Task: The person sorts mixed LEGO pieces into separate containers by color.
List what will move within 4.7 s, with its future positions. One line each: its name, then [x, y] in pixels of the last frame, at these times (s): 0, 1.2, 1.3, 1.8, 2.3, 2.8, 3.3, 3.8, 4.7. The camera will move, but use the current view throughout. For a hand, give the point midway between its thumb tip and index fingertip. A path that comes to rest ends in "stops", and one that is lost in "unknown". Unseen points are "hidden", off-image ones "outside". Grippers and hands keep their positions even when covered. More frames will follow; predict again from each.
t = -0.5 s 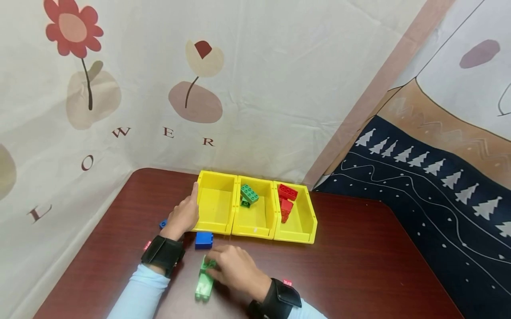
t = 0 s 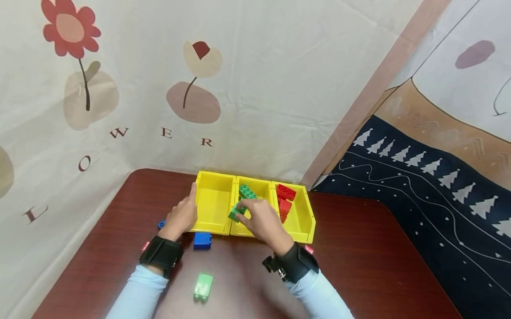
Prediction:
light green LEGO brick: [203, 286] [203, 286] [203, 286] [203, 286] [203, 286] [203, 286] [200, 284] [202, 284] [254, 211]
right hand: [236, 216] [242, 210] [242, 210] [243, 206] [225, 239] [201, 301] [199, 300] [201, 296] [252, 217]

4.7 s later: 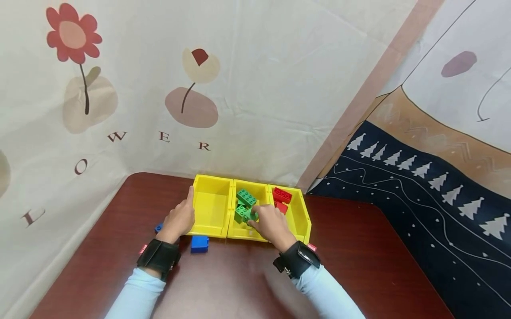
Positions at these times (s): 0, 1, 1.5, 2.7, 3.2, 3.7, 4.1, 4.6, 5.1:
blue square LEGO brick: [200, 244] [200, 244] [200, 244] [197, 244] [199, 249] [203, 208] [203, 210] [204, 211] [208, 213]
right hand: [250, 220] [253, 228] [239, 220] [199, 246] [198, 248] [202, 209] [205, 209] [205, 213] [281, 201]

